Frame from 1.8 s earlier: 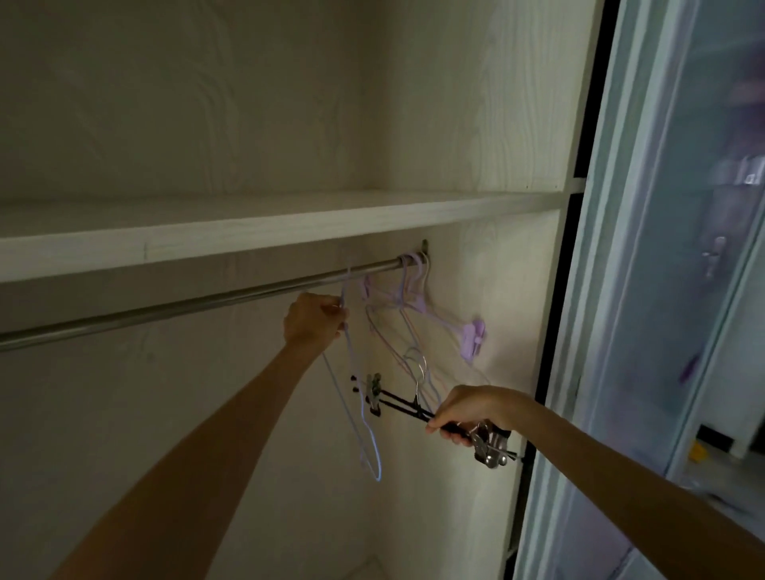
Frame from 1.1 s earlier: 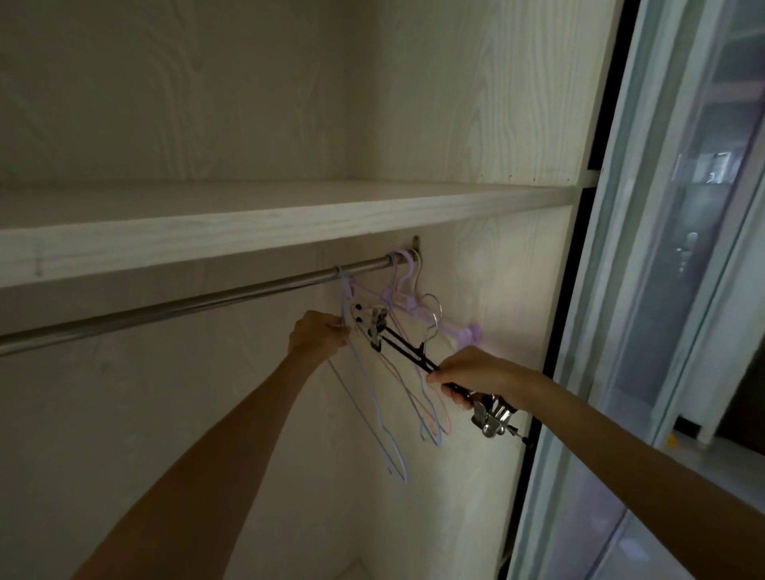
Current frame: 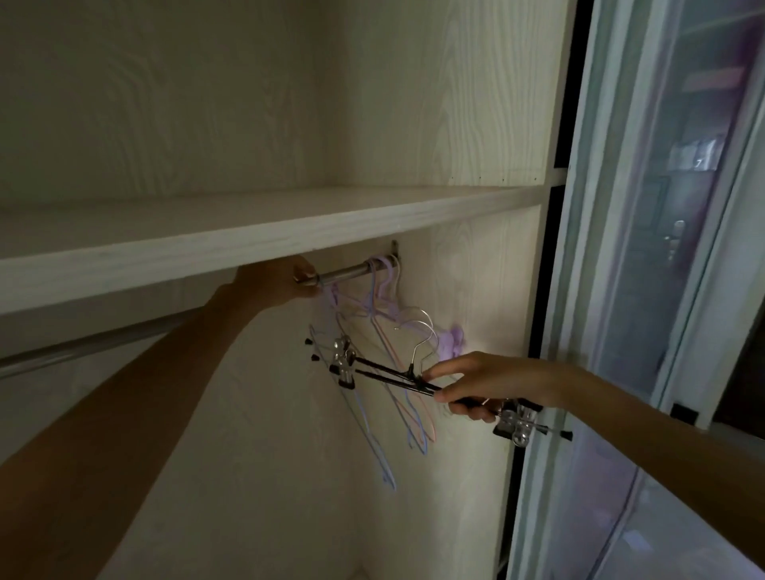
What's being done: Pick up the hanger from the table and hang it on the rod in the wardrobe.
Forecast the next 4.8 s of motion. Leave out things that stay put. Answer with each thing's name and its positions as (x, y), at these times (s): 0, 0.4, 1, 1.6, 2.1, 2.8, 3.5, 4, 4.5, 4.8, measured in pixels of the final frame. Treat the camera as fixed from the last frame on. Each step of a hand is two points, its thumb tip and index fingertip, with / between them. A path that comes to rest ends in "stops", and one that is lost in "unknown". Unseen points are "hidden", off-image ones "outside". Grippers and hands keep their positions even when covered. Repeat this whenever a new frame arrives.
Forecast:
blue wire hanger: (351, 392) (370, 371) (373, 359) (393, 374) stops
black metal clip hanger: (427, 385) (453, 367) (465, 364) (381, 465) (375, 393) (338, 330) (333, 323) (375, 322) stops
black metal clip hanger: (420, 390) (448, 371) (462, 368) (377, 473) (286, 485) (266, 405) (287, 398) (310, 387) (341, 345) (342, 325)
left hand: (325, 288)/(316, 270) (362, 289)/(343, 270) (364, 279)/(342, 250) (360, 435)/(370, 451) (268, 450)/(277, 458) (251, 371)/(256, 382) (273, 361)/(278, 370) (293, 356)/(300, 365) (257, 297)/(260, 309) (231, 337)/(221, 300)
right hand: (429, 397)/(414, 380) (451, 377)/(438, 356) (470, 377)/(455, 360) (384, 474)/(371, 475) (383, 411)/(371, 404) (356, 338)/(352, 333) (352, 299)/(336, 275) (342, 315)/(342, 324) (347, 347)/(339, 344) (344, 329)/(345, 337)

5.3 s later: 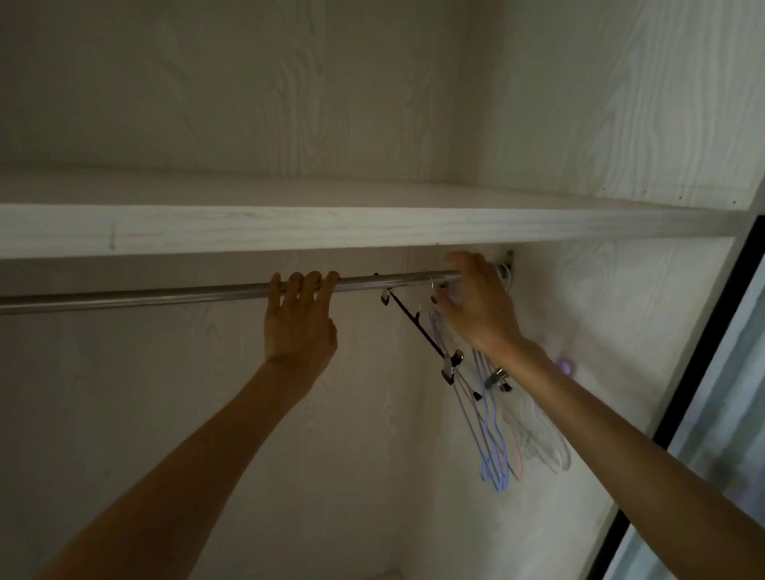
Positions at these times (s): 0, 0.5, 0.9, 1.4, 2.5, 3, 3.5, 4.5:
black metal clip hanger: (423, 332) (460, 329) (465, 327) (455, 322) hidden hidden hidden hidden
left hand: (332, 311)/(331, 262) (323, 318)/(329, 265) (327, 319)/(331, 261) (369, 447)/(374, 408) outside outside outside outside
right hand: (437, 289)/(446, 265) (457, 297)/(460, 272) (469, 297)/(469, 268) (518, 513)/(504, 508) outside outside outside outside

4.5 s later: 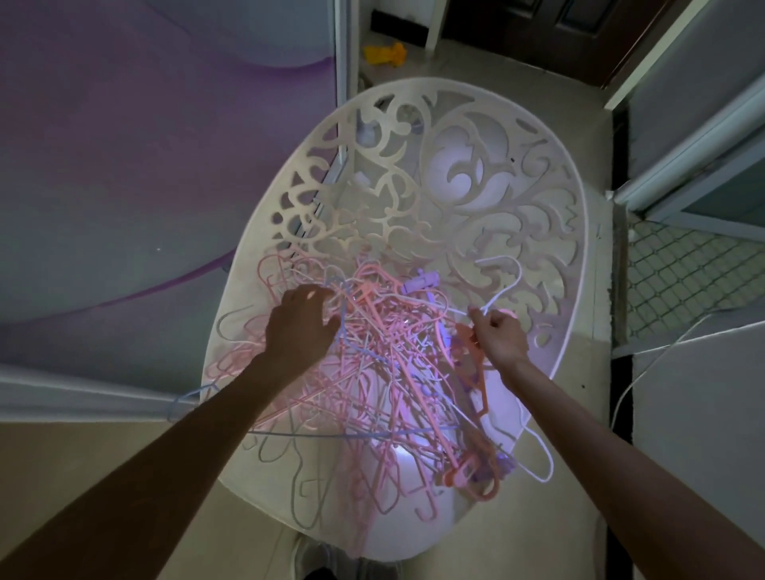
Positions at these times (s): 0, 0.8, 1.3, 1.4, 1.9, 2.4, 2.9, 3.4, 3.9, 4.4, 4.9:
white wire hanger: (466, 347) (486, 292) (476, 294) (473, 293) (469, 283) (466, 264) (479, 247) (482, 280) (281, 386) (70, 492) (58, 506)
left hand: (338, 311)/(331, 286) (362, 283)/(354, 264) (346, 300)/(345, 278) (346, 301)/(346, 280) (345, 310)/(342, 294) (338, 304)/(335, 303) (342, 304)/(338, 301) (221, 236)/(228, 223) (251, 347)/(267, 346) (90, 421)/(109, 421) (74, 447)/(90, 449)
right hand: (473, 307)/(471, 337) (480, 267)/(471, 278) (478, 260)/(476, 277) (478, 258)/(476, 274) (468, 242)/(469, 261) (451, 219)/(448, 240) (473, 194)/(472, 230) (494, 230)/(487, 254) (325, 314)/(342, 291) (356, 388)/(359, 394) (420, 358)/(398, 345)

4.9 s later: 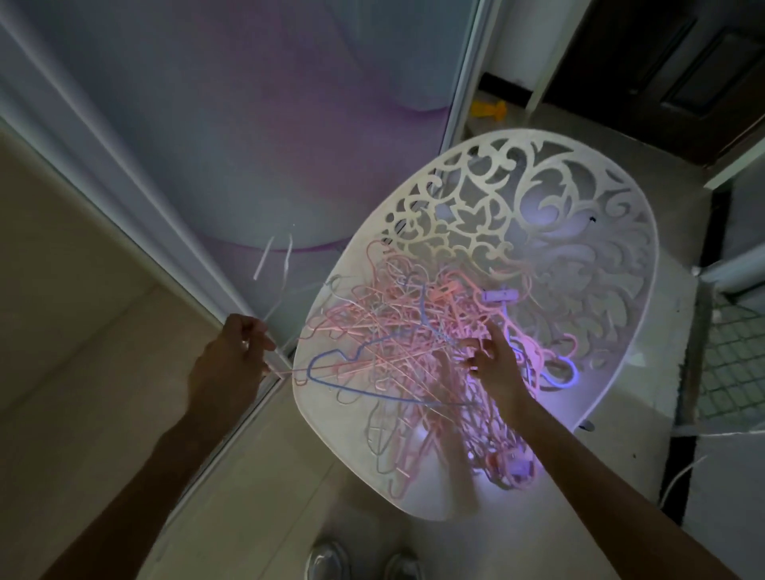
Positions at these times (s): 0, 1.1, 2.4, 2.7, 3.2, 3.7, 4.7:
white wire hanger: (263, 341) (290, 350) outside outside hidden hidden hidden
pink wire hanger: hidden (458, 356) (274, 477) outside hidden hidden hidden
left hand: (259, 321)/(265, 327) (331, 320)/(305, 328) outside outside unknown
right hand: (485, 346)/(470, 330) (480, 319)/(470, 328) (325, 368)/(313, 383) (78, 516)/(54, 568) unknown

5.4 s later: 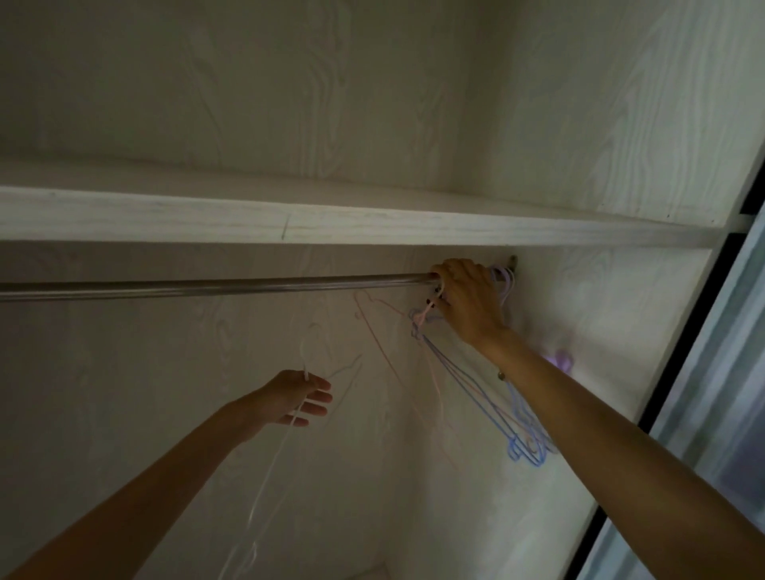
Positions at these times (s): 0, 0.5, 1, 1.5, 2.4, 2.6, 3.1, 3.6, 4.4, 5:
white wire hanger: (293, 433) (294, 433) (375, 464) (450, 384) (403, 360) (456, 370) (467, 373) (491, 386) hidden hidden
pink wire hanger: (412, 359) (475, 379) (479, 378) (479, 378) (479, 378) (479, 378) (479, 378) (479, 378) hidden hidden
left hand: (321, 381)/(330, 392) (326, 381)/(338, 394) (390, 386)/(393, 399) (345, 301)/(352, 259) (330, 321)/(337, 266) (329, 324)/(338, 267) (331, 331)/(338, 271) (523, 545)/(515, 516) outside outside
right hand: (443, 305)/(438, 278) (464, 304)/(464, 263) (373, 435)/(372, 438) (438, 337)/(425, 349) (418, 300)/(418, 273) (451, 311)/(444, 275) (482, 315)/(477, 285) outside outside outside

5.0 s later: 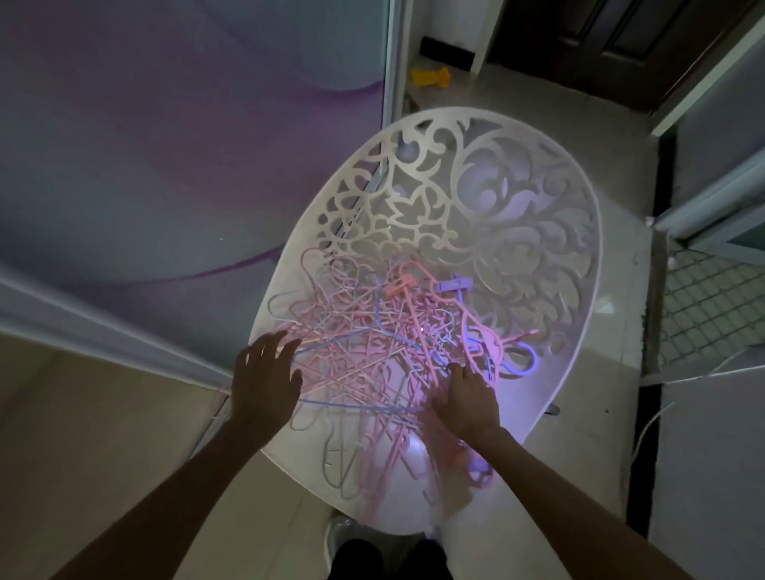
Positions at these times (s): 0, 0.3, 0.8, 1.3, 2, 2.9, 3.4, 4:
pink plastic clip hanger: (454, 344) (458, 348) (476, 335) (479, 356) (480, 358) (443, 349) (404, 378) (333, 364)
left hand: (292, 382)/(294, 354) (298, 360)/(298, 361) (328, 280)/(316, 278) (422, 287)/(407, 272) (439, 314)/(441, 306) (398, 329)/(402, 335) (397, 362)/(392, 346) (324, 325)/(335, 331)
right hand: (435, 396)/(449, 371) (445, 391)/(443, 395) (490, 386)/(481, 389) (506, 414)/(493, 418) (526, 341)/(532, 346) (491, 342)/(484, 354) (419, 327)/(421, 343) (463, 396)/(475, 407)

